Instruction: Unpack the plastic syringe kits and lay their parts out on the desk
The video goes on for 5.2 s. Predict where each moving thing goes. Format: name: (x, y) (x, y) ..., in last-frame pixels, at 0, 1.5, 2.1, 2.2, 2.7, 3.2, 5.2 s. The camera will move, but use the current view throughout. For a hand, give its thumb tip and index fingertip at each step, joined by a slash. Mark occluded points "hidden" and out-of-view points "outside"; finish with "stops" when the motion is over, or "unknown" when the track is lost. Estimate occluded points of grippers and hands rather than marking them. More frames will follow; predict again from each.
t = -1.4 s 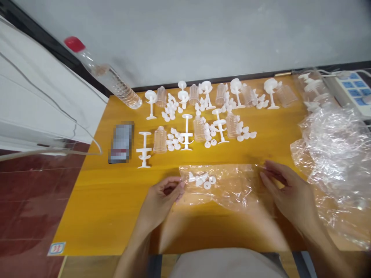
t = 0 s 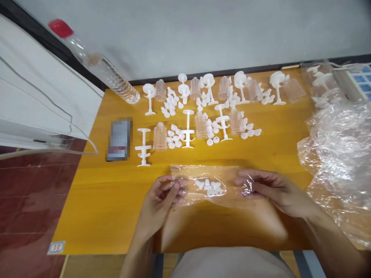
clear plastic bag: (210, 185) (196, 185) (176, 181) (178, 183) (174, 188) (171, 192) hidden
bunch of small white nozzles: (210, 187) (224, 182) (225, 178) (225, 181) (224, 184) (209, 190) (230, 178)
left hand: (179, 184)/(173, 182) (163, 190)/(158, 187) (140, 190)/(132, 191) (143, 193)/(135, 193) (138, 192)/(131, 192) (139, 192)/(127, 194) unknown
right hand: (250, 184)/(239, 180) (235, 190)/(228, 174) (234, 186)/(235, 173) (231, 189)/(232, 173) (229, 192)/(220, 177) (208, 199)/(209, 183) (229, 207)/(228, 171)

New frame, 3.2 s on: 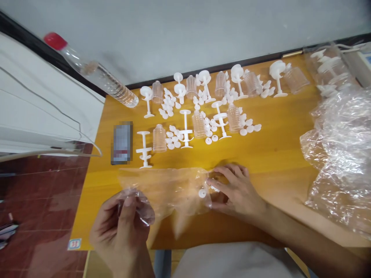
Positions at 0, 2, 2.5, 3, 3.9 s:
clear plastic bag: (168, 193) hidden hidden (354, 189) (354, 189)
bunch of small white nozzles: (209, 189) (229, 177) stops
right hand: (208, 198)/(208, 183) (223, 207)/(219, 172) unknown

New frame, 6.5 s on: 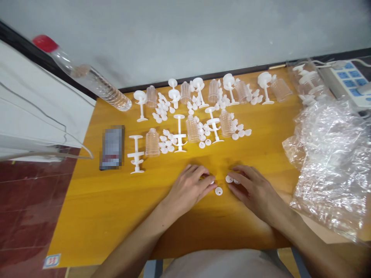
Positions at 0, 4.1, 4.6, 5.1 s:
bunch of small white nozzles: (223, 183) (285, 85) stops
clear kit bag with nozzles: (305, 81) (317, 78) (284, 120) (214, 209)
clear syringe barrel: hidden (318, 81) (288, 119) (219, 207)
left hand: (216, 184)/(214, 180) (296, 57)/(278, 66) outside (188, 204)/(192, 189)
right hand: (233, 184)/(228, 177) (313, 69)/(328, 69) unknown

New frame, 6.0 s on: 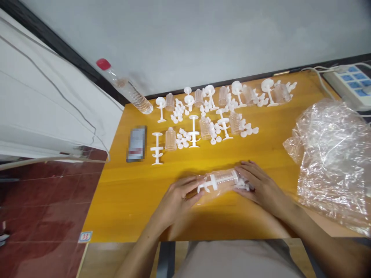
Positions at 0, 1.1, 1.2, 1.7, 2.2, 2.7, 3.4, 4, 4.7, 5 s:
clear syringe barrel: (226, 180) (215, 186) (225, 175) (223, 158) (220, 153) (226, 156) (217, 154) (217, 159) (219, 165) (222, 169)
white syringe plunger with cap: (208, 185) (146, 202) (182, 180) (198, 161) (197, 156) (202, 159) (195, 156) (194, 159) (192, 166) (198, 166)
long white nozzle tip: (245, 184) (246, 178) (251, 170) (244, 151) (241, 147) (256, 147) (245, 146) (243, 154) (256, 160) (257, 166)
left hand: (203, 193)/(209, 180) (88, 221)/(101, 212) (154, 183)/(156, 179) (208, 163)/(208, 161) (207, 163)/(203, 152) (212, 161)/(208, 153) (202, 151)/(202, 153) (202, 158)/(200, 154) (206, 179)/(200, 162) (204, 160)/(206, 163)
right hand: (238, 187)/(234, 168) (247, 162)/(237, 169) (246, 149)/(248, 172) (247, 137)/(259, 161) (244, 134)/(261, 154) (242, 138)/(255, 160) (231, 145)/(236, 158) (232, 149)/(243, 166) (246, 169)/(242, 175) (254, 181)/(240, 167)

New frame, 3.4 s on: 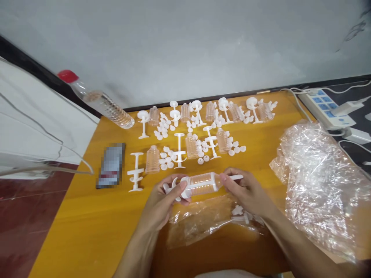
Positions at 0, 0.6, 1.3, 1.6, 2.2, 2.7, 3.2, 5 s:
clear syringe barrel: (203, 184) (203, 191) (205, 202) (209, 207) (197, 188) (196, 184) (215, 194) (284, 141)
white syringe plunger with cap: (179, 188) (177, 193) (174, 204) (180, 205) (171, 191) (164, 193) (189, 197) (250, 147)
long white nozzle tip: (233, 178) (231, 188) (245, 199) (246, 210) (265, 130) (264, 131) (264, 131) hidden
left hand: (186, 182)/(187, 180) (187, 191)/(185, 182) (190, 222)/(183, 200) (188, 198)/(191, 195) (177, 192)/(179, 180) (179, 202)/(171, 181) (202, 210)/(197, 190) (259, 126)/(240, 137)
right hand: (218, 176)/(225, 187) (219, 181)/(231, 197) (234, 208)/(230, 213) (243, 223)/(228, 208) (262, 127)/(272, 134) (260, 148)/(260, 144) (228, 183)/(234, 205) (275, 127)/(289, 131)

